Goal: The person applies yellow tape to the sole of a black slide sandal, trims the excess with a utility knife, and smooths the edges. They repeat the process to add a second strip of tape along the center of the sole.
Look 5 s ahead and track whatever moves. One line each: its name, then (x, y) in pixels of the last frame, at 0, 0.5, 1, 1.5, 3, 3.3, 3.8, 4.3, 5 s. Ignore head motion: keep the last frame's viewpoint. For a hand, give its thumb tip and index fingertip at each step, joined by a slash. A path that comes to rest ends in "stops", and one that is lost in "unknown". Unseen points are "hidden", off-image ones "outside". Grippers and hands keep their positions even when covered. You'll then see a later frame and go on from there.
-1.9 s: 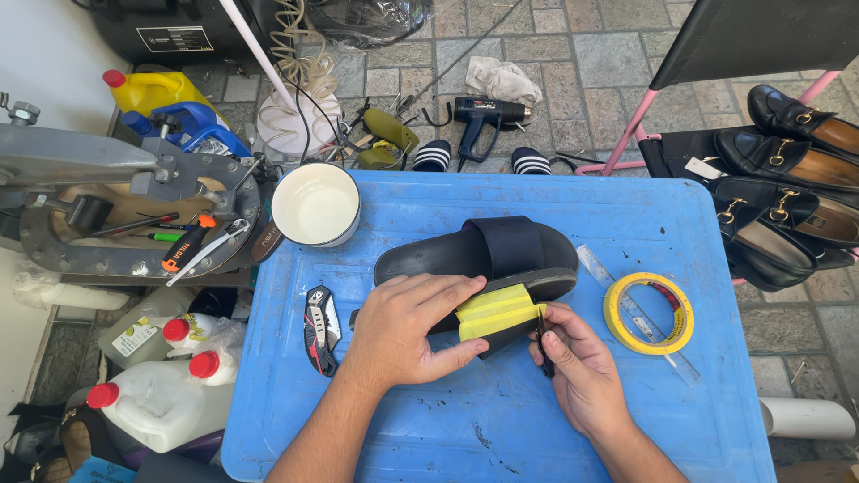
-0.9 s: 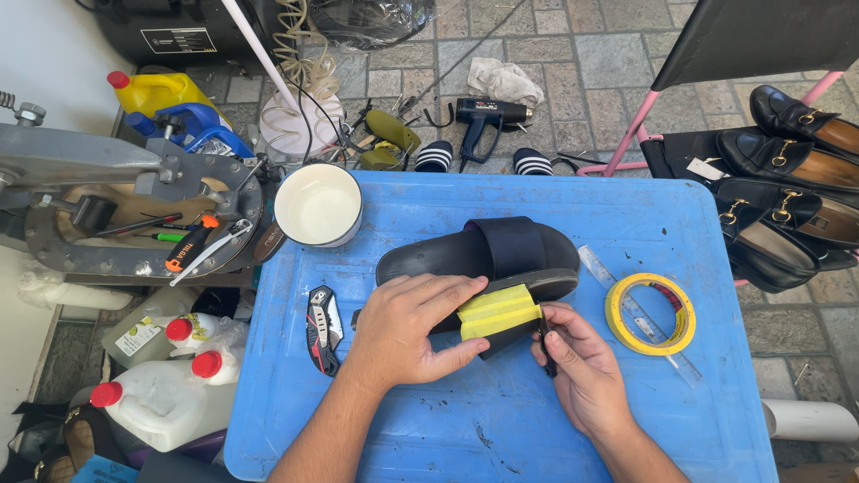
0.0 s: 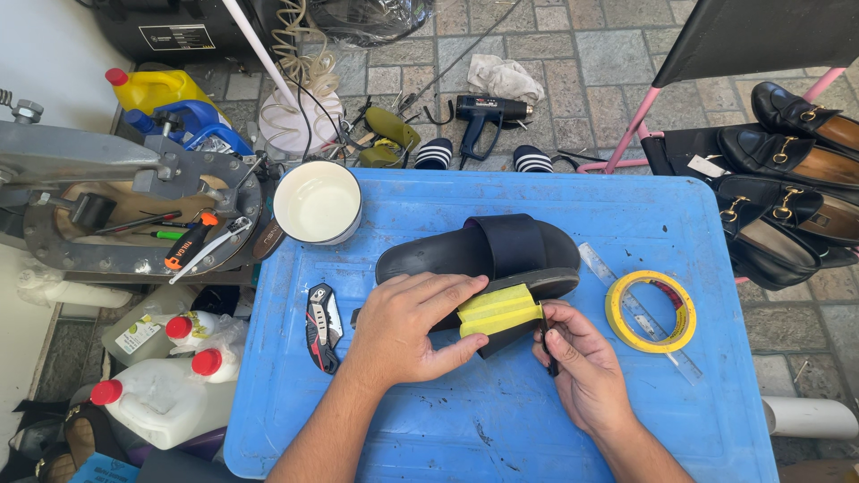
small black thread snips: (548, 345) (549, 347) (549, 345) (568, 333) (554, 343) (552, 343) (552, 344) (552, 344) (561, 365)
left hand: (484, 344)/(480, 280) (484, 345)/(483, 280) (485, 341)/(484, 277) (483, 338)/(481, 278) (531, 317)/(532, 274) (530, 317)/(531, 275) (530, 317)/(531, 275) (531, 318)/(532, 276) (472, 337)/(473, 282)
right hand: (554, 334)/(542, 312) (551, 329)/(541, 312) (550, 327)/(542, 310) (571, 325)/(571, 293) (560, 327)/(549, 310) (558, 329)/(548, 310) (560, 328)/(546, 308) (557, 326)/(547, 312) (522, 352)/(540, 315)

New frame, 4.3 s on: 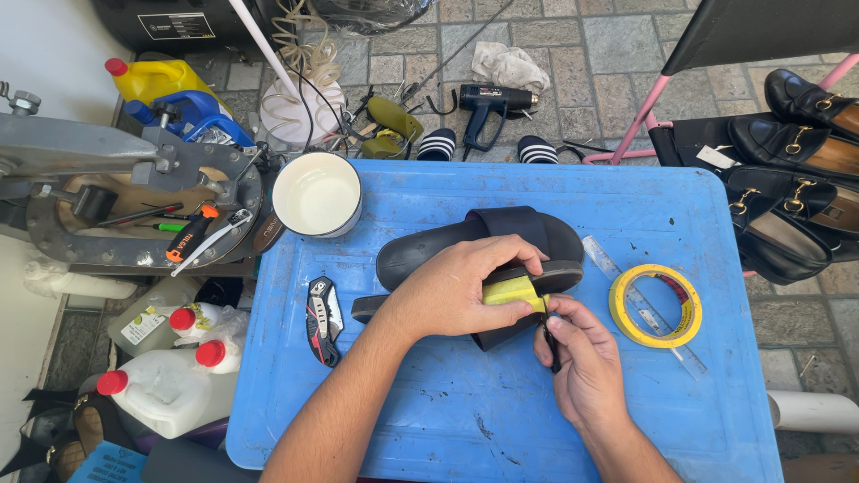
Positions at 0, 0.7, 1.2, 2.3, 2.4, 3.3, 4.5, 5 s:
black slide sandal with yellow tape: (501, 275) (489, 271) (480, 275) (483, 291) (480, 284) (470, 275) (458, 278) (457, 280)
small black thread snips: (550, 339) (559, 361) (542, 338) (617, 349) (617, 342) (548, 314) (567, 346) (503, 374)
small yellow tape scrap: hidden (558, 351) (542, 326) hidden hidden hidden (415, 304) (415, 307)
left hand: (528, 315)/(530, 271) (468, 333)/(470, 278) (454, 326)/(447, 285) (464, 356)/(453, 306) (466, 340)/(444, 308) (501, 319)/(503, 287) (443, 319)/(415, 305) (441, 319)/(417, 308)
right hand: (556, 321)/(545, 307) (520, 347)/(539, 310) (512, 329)/(521, 300) (600, 342)/(591, 317) (599, 338)/(587, 316) (530, 320)/(531, 301) (528, 350)/(542, 324) (505, 376)/(499, 366)

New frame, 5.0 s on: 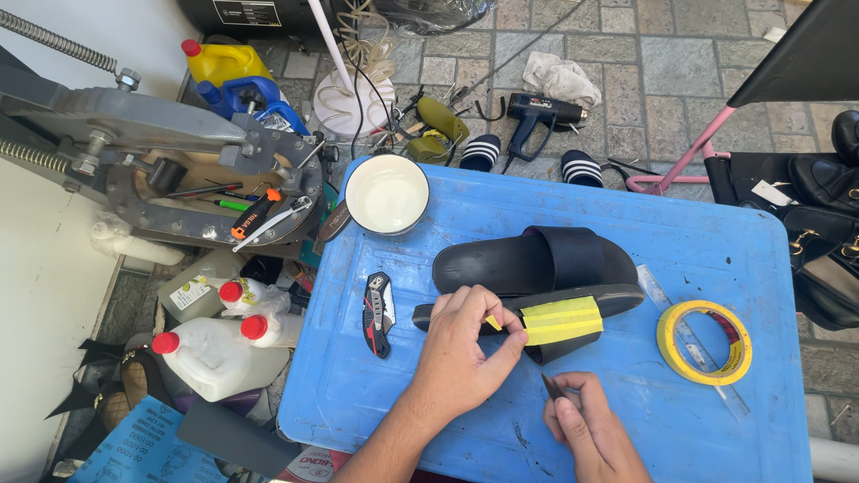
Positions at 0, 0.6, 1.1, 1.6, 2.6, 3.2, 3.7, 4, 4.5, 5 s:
small black thread snips: (557, 394) (548, 384) (542, 366) (541, 363) (541, 357) (541, 356) (540, 356) (536, 391) (624, 340) (615, 339)
small yellow tape scrap: (493, 322) (492, 323) (489, 323) (489, 323) hidden hidden hidden (474, 402) (488, 374) (474, 362)
left hand: (518, 337)/(496, 323) (519, 337)/(496, 326) (518, 337)/(493, 328) (516, 339)/(491, 328) (517, 339)/(489, 330) (518, 339)/(490, 332) (514, 340)/(490, 329) (500, 333)/(487, 321) (521, 326)/(494, 299) (518, 328)/(489, 292)
right hand: (561, 398)/(552, 386) (558, 398)/(558, 389) (550, 378)/(559, 380) (551, 372)/(561, 382) (552, 364)/(561, 380) (552, 363)/(564, 381) (549, 365)/(563, 385) (549, 402)/(555, 397) (589, 340)/(599, 315) (583, 338)/(592, 320)

